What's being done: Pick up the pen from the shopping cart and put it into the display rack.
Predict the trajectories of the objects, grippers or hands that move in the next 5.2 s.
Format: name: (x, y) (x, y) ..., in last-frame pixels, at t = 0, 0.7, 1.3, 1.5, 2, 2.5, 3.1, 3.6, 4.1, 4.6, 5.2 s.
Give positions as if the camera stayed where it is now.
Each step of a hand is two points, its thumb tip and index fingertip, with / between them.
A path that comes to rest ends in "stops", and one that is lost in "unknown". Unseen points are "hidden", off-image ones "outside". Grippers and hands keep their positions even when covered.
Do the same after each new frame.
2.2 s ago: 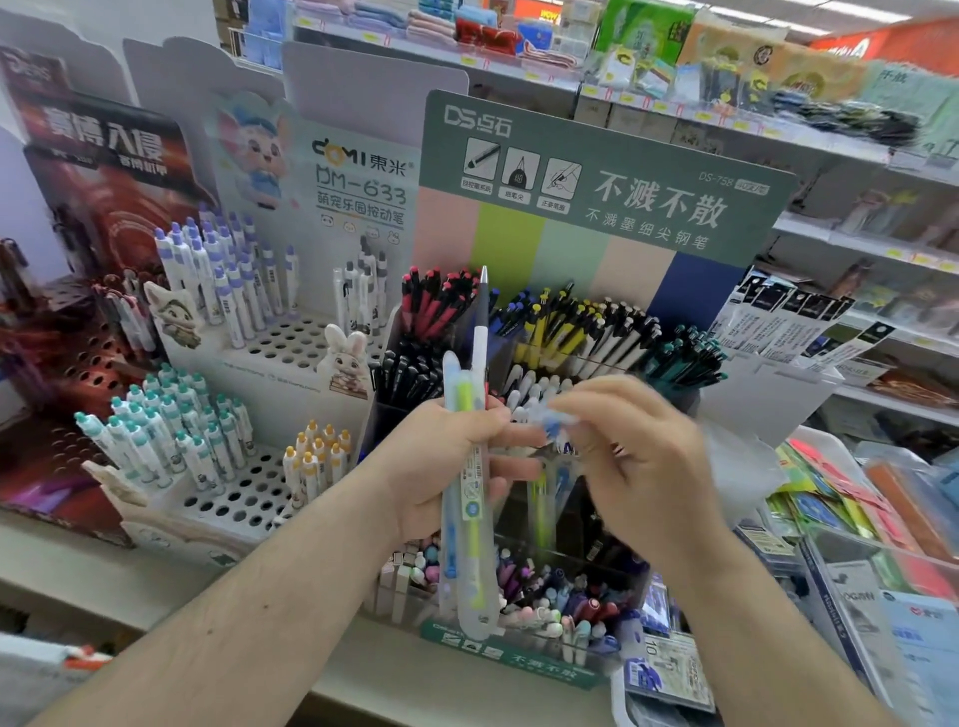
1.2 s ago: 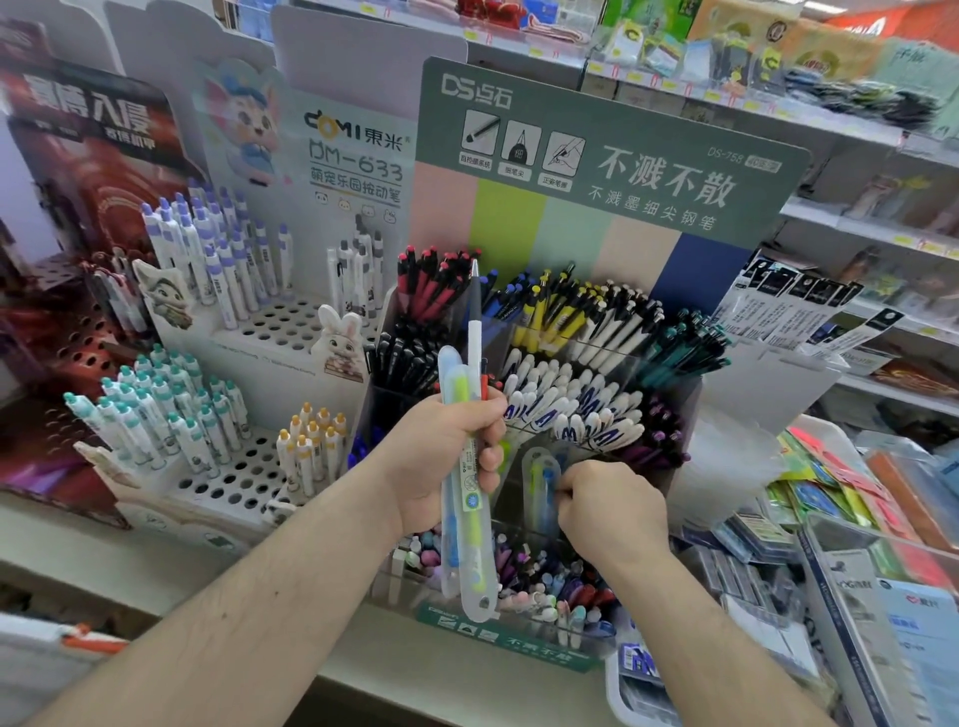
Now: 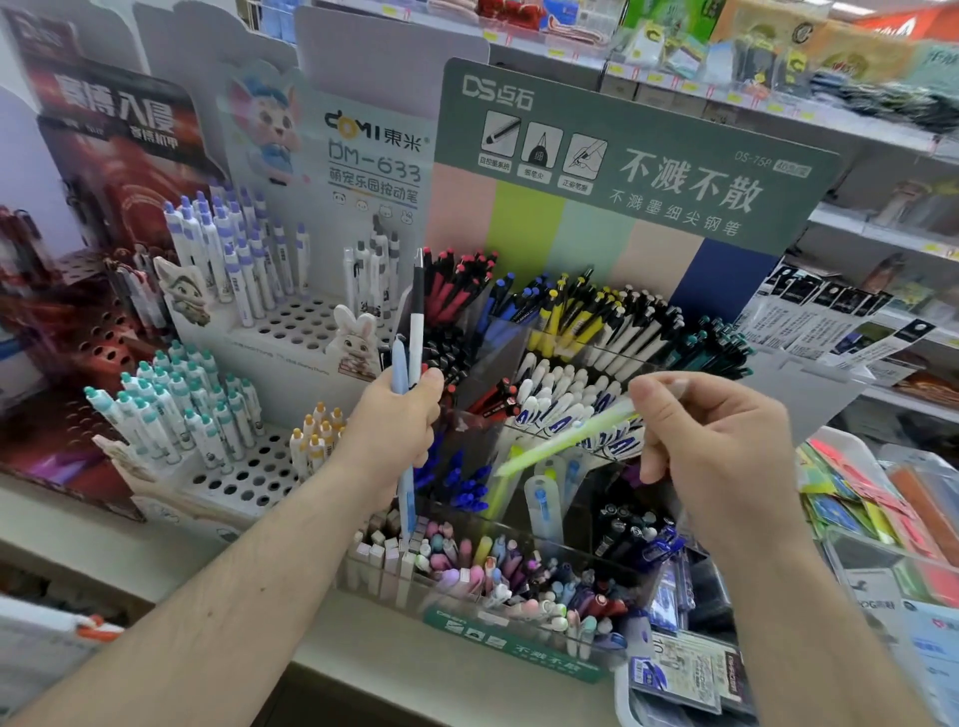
yellow pen in clear case: (577, 432) (507, 481) stops
white and black pen: (417, 322) (443, 351) (548, 363) (492, 381) (591, 389) (675, 319) hidden hidden hidden hidden hidden
red pen: hidden (446, 399) (453, 433) (431, 381) (485, 420) (484, 389) (502, 404) (510, 449) (503, 369) hidden hidden
white and black pen: hidden hidden hidden hidden (479, 369) (474, 358) (487, 368) (431, 373) (376, 377) (341, 353) (505, 378)
blue pen in clear case: (403, 442) (410, 467) (422, 454) (401, 452) (457, 479) (464, 461) (478, 467) (453, 490) (375, 470) (377, 451) (426, 445)
left hand: (436, 369)/(422, 397) (454, 397)/(439, 423) (487, 460)/(459, 458) (455, 369)/(460, 413) (521, 399)/(534, 400) (512, 377)/(524, 383) (512, 399)/(544, 384) (502, 422)/(533, 424) (399, 391)/(428, 384) (368, 353)/(396, 356) (448, 365)/(474, 377)
right hand: (636, 379)/(627, 409) (484, 458)/(522, 471) (525, 362)/(516, 393) (499, 395)/(476, 398) (641, 371)/(638, 372) (710, 290)/(730, 259) (660, 338)/(678, 301) (536, 366)/(535, 385) (546, 321)/(549, 311) (477, 372)/(479, 382) (570, 376)/(568, 364)

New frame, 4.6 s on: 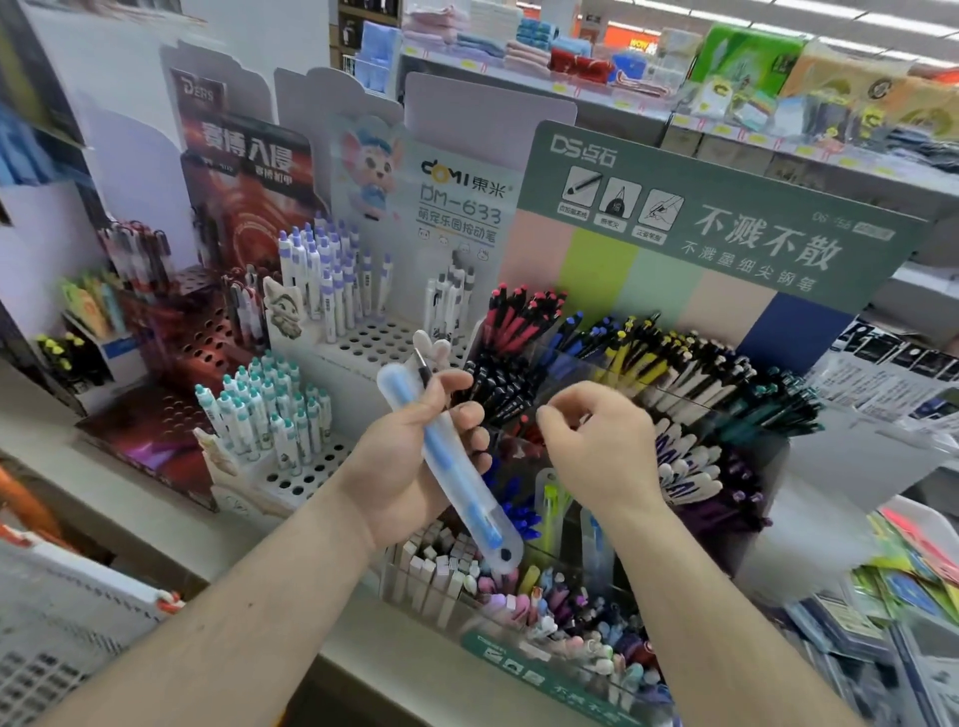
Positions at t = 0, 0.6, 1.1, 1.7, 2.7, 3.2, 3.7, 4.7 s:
white and black pen: (426, 375) (571, 411) (775, 359) hidden hidden hidden hidden hidden
blue pen in clear case: (450, 468) (489, 467) (540, 474) (537, 478) (662, 509) (634, 531) hidden hidden
left hand: (449, 376)/(474, 382) (515, 393)/(539, 407) (581, 403)/(600, 434) (552, 388)/(574, 419) (573, 514)/(584, 529) (574, 530)/(584, 541) (553, 550)/(566, 549) outside
right hand: (542, 403)/(543, 412) (635, 414)/(635, 403) (838, 328)/(845, 334) (695, 362)/(730, 338) (687, 461)/(697, 465) (652, 530)/(642, 507) (576, 487)/(581, 481) (29, 724)/outside

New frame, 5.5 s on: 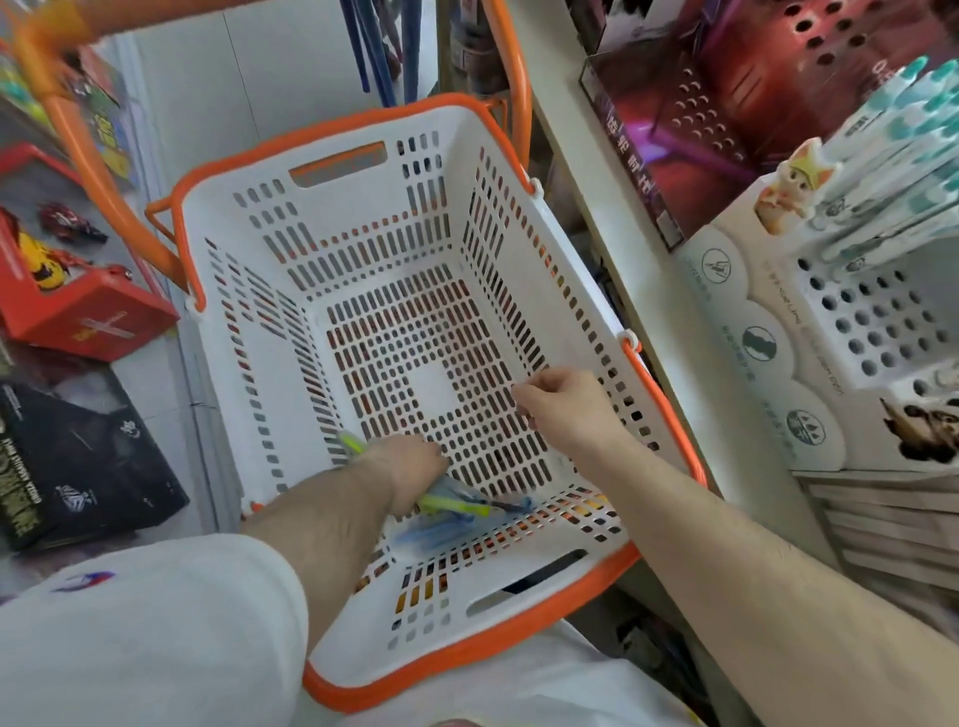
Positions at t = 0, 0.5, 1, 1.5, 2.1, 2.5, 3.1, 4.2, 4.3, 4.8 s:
bunch of cased pens: (442, 507) (471, 481) (506, 462) (510, 499) (515, 501) (518, 480) (573, 411) hidden hidden hidden
blue pen in clear case: hidden hidden hidden hidden hidden hidden (551, 388) outside outside hidden
yellow pen in clear case: hidden hidden hidden hidden hidden hidden (512, 429) outside outside outside
left hand: (402, 500)/(423, 478) (435, 477)/(440, 462) (496, 470)/(504, 447) (493, 520)/(490, 463) (469, 520)/(490, 475) (467, 494)/(486, 462) (565, 398)/(577, 371) outside outside unknown
right hand: (518, 386)/(514, 405) (531, 373)/(525, 399) (559, 360)/(546, 380) (548, 366)/(542, 389) (543, 373)/(537, 391) (543, 368)/(536, 387) (566, 359)/(572, 372) outside outside outside

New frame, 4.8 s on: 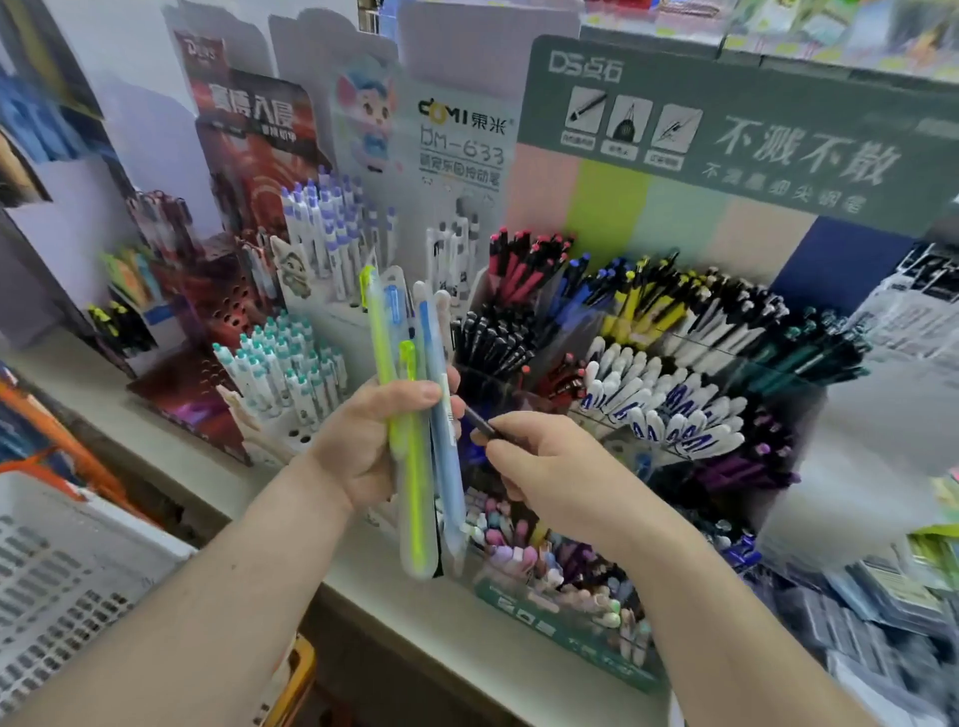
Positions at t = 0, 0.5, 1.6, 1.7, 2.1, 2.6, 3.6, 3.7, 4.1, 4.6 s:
bunch of cased pens: (409, 412) (390, 388) (412, 381) (421, 384) (434, 386) (501, 389) (480, 395) (480, 396) (474, 391) (468, 388)
black pen: (479, 423) (515, 357) hidden hidden hidden hidden hidden hidden hidden hidden
blue pen in clear case: (442, 424) (419, 396) (443, 406) (452, 406) (544, 385) (652, 464) (611, 498) (611, 498) (611, 498) hidden
yellow pen in clear case: hidden hidden hidden hidden hidden hidden hidden (617, 463) (622, 450) (579, 459)
blue pen in clear case: hidden hidden hidden hidden (471, 456) (536, 478) (509, 478) (509, 478) (503, 473) (498, 469)
yellow pen in clear case: (414, 457) (396, 427) (415, 444) (424, 449) (448, 443) (510, 452) (489, 463) (489, 463) (482, 458) (477, 454)
left hand: (447, 408)/(467, 381) (423, 383)/(441, 369) (451, 405)/(454, 373) (464, 414)/(463, 373) (482, 402)/(485, 382) (546, 415)/(551, 399) (526, 427)/(531, 409) (525, 426)/(530, 406) (519, 419)/(525, 398) (511, 417)/(520, 398)
right hand: (488, 441)/(475, 465) (572, 330)/(569, 323) (487, 281)/(489, 303) (449, 300)/(453, 320) (590, 302)/(583, 298) (673, 416)/(678, 411) (618, 444)/(624, 450) (627, 431)/(618, 437) (646, 407)/(635, 415) (606, 429)/(587, 433)

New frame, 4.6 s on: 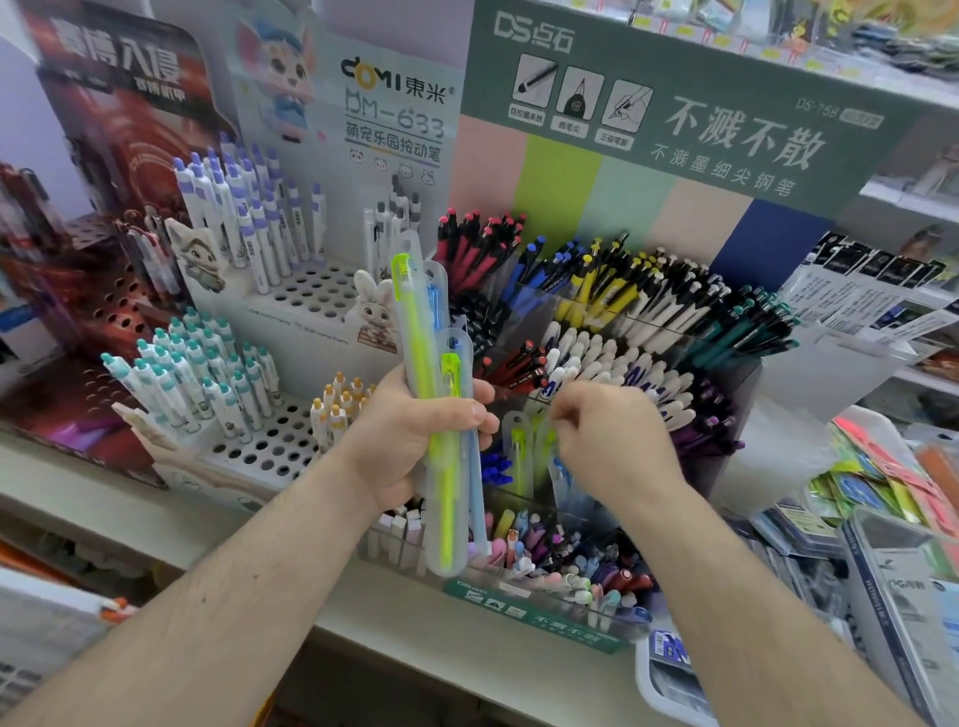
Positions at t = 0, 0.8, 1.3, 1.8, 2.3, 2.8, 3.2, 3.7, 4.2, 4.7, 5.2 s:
bunch of cased pens: (432, 387) (475, 409) (491, 410) (488, 398) (493, 404) (500, 415) (442, 383) (427, 379) (426, 375) (427, 381) (394, 367)
blue pen in clear case: (475, 472) (509, 469) (549, 467) (633, 452) (595, 479) (572, 483) stops
yellow pen in clear case: (448, 457) (478, 491) (500, 489) (502, 475) (506, 480) (496, 504) (528, 440) (544, 449) (552, 432) (537, 465) (530, 462)
black pen: hidden hidden hidden hidden hidden hidden (476, 547) (455, 519) (457, 519) (463, 520) (475, 483)
left hand: (482, 415)/(487, 393) (529, 452)/(546, 409) (544, 446)/(544, 419) (539, 435)/(532, 418) (547, 444)/(536, 426) (559, 449)/(553, 412) (499, 393)/(495, 399) (486, 395)/(478, 395) (494, 393)/(478, 391) (490, 392)/(478, 389) (461, 354)/(452, 345)
right hand: (570, 415)/(551, 421) (529, 371)/(519, 380) (585, 374)/(560, 383) (659, 390)/(636, 401) (607, 452)/(600, 464) (520, 386)/(520, 397) (594, 357)/(592, 366) (575, 393)/(572, 403) (582, 389)/(581, 401) (552, 436)/(567, 463) (490, 444)/(501, 465)

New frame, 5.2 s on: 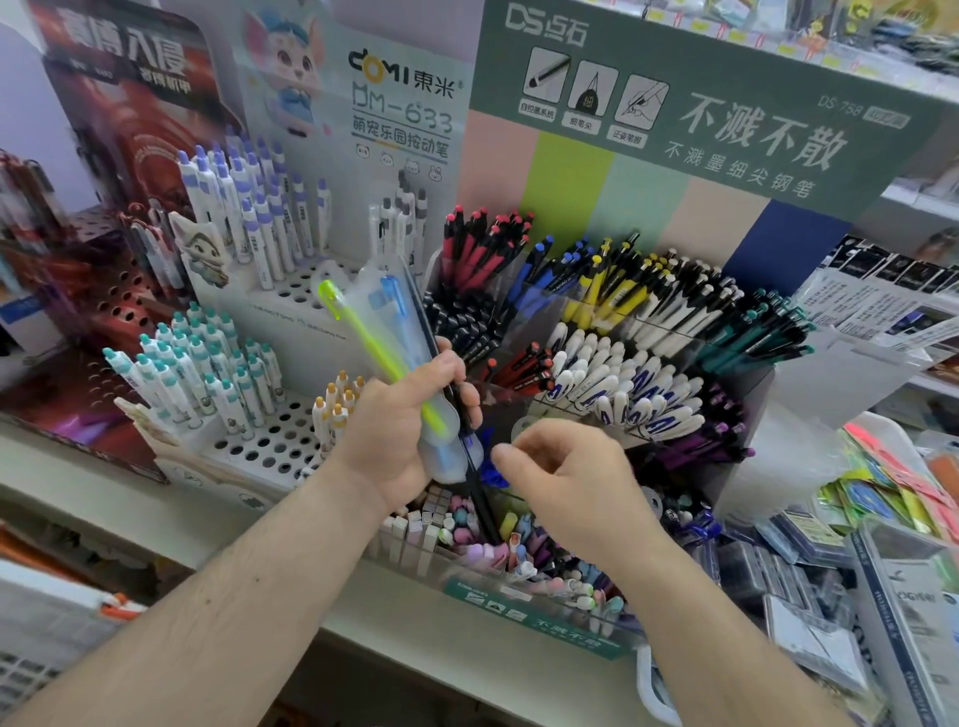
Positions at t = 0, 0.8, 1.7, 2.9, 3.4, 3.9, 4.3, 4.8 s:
bunch of cased pens: (396, 367) (314, 335) (349, 358) (318, 340) (335, 353) (372, 363) (420, 376) (484, 380)
black pen: (477, 487) (556, 277) hidden hidden hidden hidden hidden hidden
black pen: (423, 322) (352, 313) (389, 334) (471, 331) (507, 281) hidden hidden hidden
blue pen in clear case: hidden hidden hidden hidden hidden (401, 337) (457, 358) (585, 414)
left hand: (464, 356)/(455, 346) (379, 330)/(383, 337) (413, 365)/(416, 372) (388, 336)/(376, 332) (404, 361)/(392, 351) (430, 379)/(425, 370) (479, 406)/(472, 394) (540, 398)/(555, 408)
right hand: (493, 447)/(504, 469) (609, 249)/(629, 218) (450, 295)/(452, 309) (540, 329)/(553, 306) (571, 245)/(577, 233) (452, 310)/(460, 280) (444, 317)/(453, 329) (634, 347)/(641, 347)

